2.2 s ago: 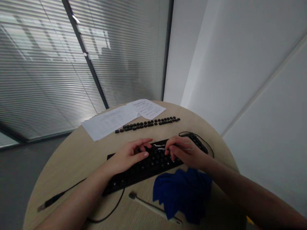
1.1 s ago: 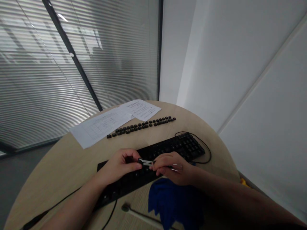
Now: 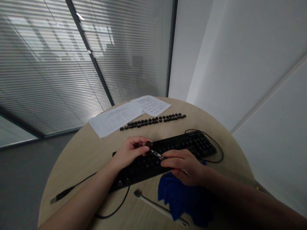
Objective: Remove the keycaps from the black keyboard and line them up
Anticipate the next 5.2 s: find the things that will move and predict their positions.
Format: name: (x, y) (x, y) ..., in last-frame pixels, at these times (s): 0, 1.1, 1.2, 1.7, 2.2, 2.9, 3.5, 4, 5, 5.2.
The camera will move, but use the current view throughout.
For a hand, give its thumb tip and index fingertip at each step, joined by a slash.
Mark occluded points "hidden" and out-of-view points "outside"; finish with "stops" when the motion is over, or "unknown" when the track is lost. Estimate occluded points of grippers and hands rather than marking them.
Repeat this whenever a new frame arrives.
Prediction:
wire keycap puller with black handle: (166, 160) (172, 166) (172, 170) hidden hidden hidden (211, 114) (205, 121) (207, 125) (209, 124)
black keycap: (149, 145) (162, 161) (161, 161) (192, 120) (189, 115) stops
left hand: (150, 149)/(150, 146) (163, 165)/(164, 166) (164, 166)/(164, 167) (147, 145)/(149, 143) (146, 147)/(150, 145) (145, 148)/(151, 145) (147, 144)/(149, 143) (128, 131)/(127, 134) (128, 138)/(127, 145) (130, 139)/(130, 144)
right hand: (172, 173)/(161, 168) (164, 164)/(160, 160) (164, 165)/(161, 161) (192, 124)/(191, 121) (190, 117)/(189, 117) (189, 117)/(186, 116) (216, 99)/(205, 112) (207, 118)/(203, 121) (203, 124)/(202, 128) (204, 123)/(202, 127)

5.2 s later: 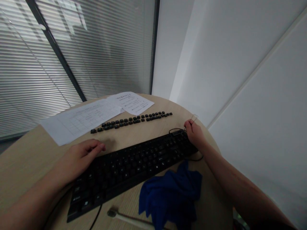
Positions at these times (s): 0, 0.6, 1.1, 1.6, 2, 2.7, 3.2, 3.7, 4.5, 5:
wire keycap puller with black handle: (190, 123) (188, 124) (189, 126) (190, 126) (189, 127) (191, 126) (191, 126) (188, 127) (192, 127) (196, 126)
left hand: (104, 146)/(103, 152) (110, 150)/(111, 152) (111, 150)/(111, 152) stops
right hand: (186, 122)/(184, 127) (184, 124)/(183, 127) (185, 125)/(183, 128) (185, 125)/(183, 128) (185, 125)/(183, 128) (186, 124)/(184, 127) (186, 125)/(183, 127) (184, 126)/(182, 129) (187, 124)/(185, 128) (192, 122)/(188, 126)

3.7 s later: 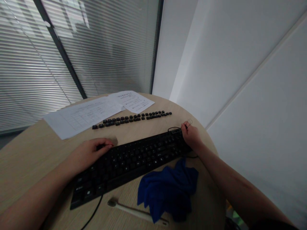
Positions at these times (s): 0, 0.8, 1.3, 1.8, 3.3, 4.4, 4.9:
wire keycap puller with black handle: (187, 127) (190, 126) (194, 125) (193, 124) (156, 162) (158, 171) hidden
black keycap: hidden hidden hidden (183, 123) (136, 157) (146, 168) (179, 118)
left hand: (112, 145)/(112, 149) (113, 145)/(112, 149) (112, 145)/(112, 149) (113, 141)/(115, 140) (137, 161)/(135, 159) (145, 171)/(153, 165) (112, 146)/(117, 142)
right hand: (182, 125)/(181, 128) (186, 123)/(184, 127) (191, 121)/(186, 125) (194, 121)/(187, 123) (158, 167)/(147, 167) (148, 169)/(147, 164) (180, 118)/(181, 118)

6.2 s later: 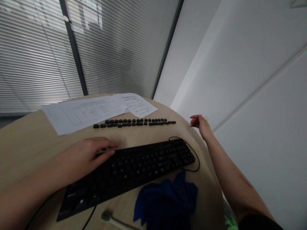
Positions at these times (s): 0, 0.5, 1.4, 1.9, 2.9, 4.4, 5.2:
wire keycap puller with black handle: (196, 123) (196, 131) (193, 136) (192, 136) (192, 137) (196, 140) (193, 140)
right hand: (200, 115)/(191, 119) (199, 127)/(194, 129) (193, 129)/(190, 134) (191, 128)/(190, 133) (190, 135)/(188, 139) (198, 134)/(195, 138) (194, 135)/(190, 139)

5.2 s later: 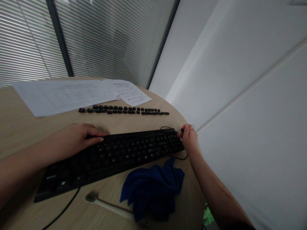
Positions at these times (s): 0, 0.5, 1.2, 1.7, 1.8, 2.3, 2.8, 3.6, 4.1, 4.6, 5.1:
wire keycap puller with black handle: (184, 130) (183, 126) (186, 131) (186, 131) (185, 129) (183, 127) (188, 130) (183, 130) (184, 127) (186, 124) (184, 123)
right hand: (185, 126)/(180, 130) (179, 123)/(177, 126) (183, 126)/(180, 130) (184, 126)/(180, 130) (181, 125)/(179, 130) (179, 124)/(177, 130) (184, 125)/(181, 130) (178, 126)/(177, 133) unknown

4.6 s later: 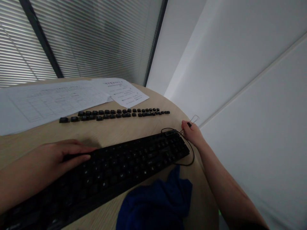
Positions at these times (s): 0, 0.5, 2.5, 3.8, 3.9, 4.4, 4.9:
wire keycap puller with black handle: (189, 125) (187, 124) (192, 128) (188, 130) (188, 131) (192, 130) (200, 128)
left hand: (87, 156)/(95, 151) (88, 156)/(95, 151) (128, 187)/(139, 161) stops
right hand: (181, 122)/(182, 130) (178, 121)/(181, 131) (186, 124)/(183, 133) (181, 127)/(181, 135) (181, 128)/(181, 135) (186, 125)/(184, 134) (195, 121)/(191, 131)

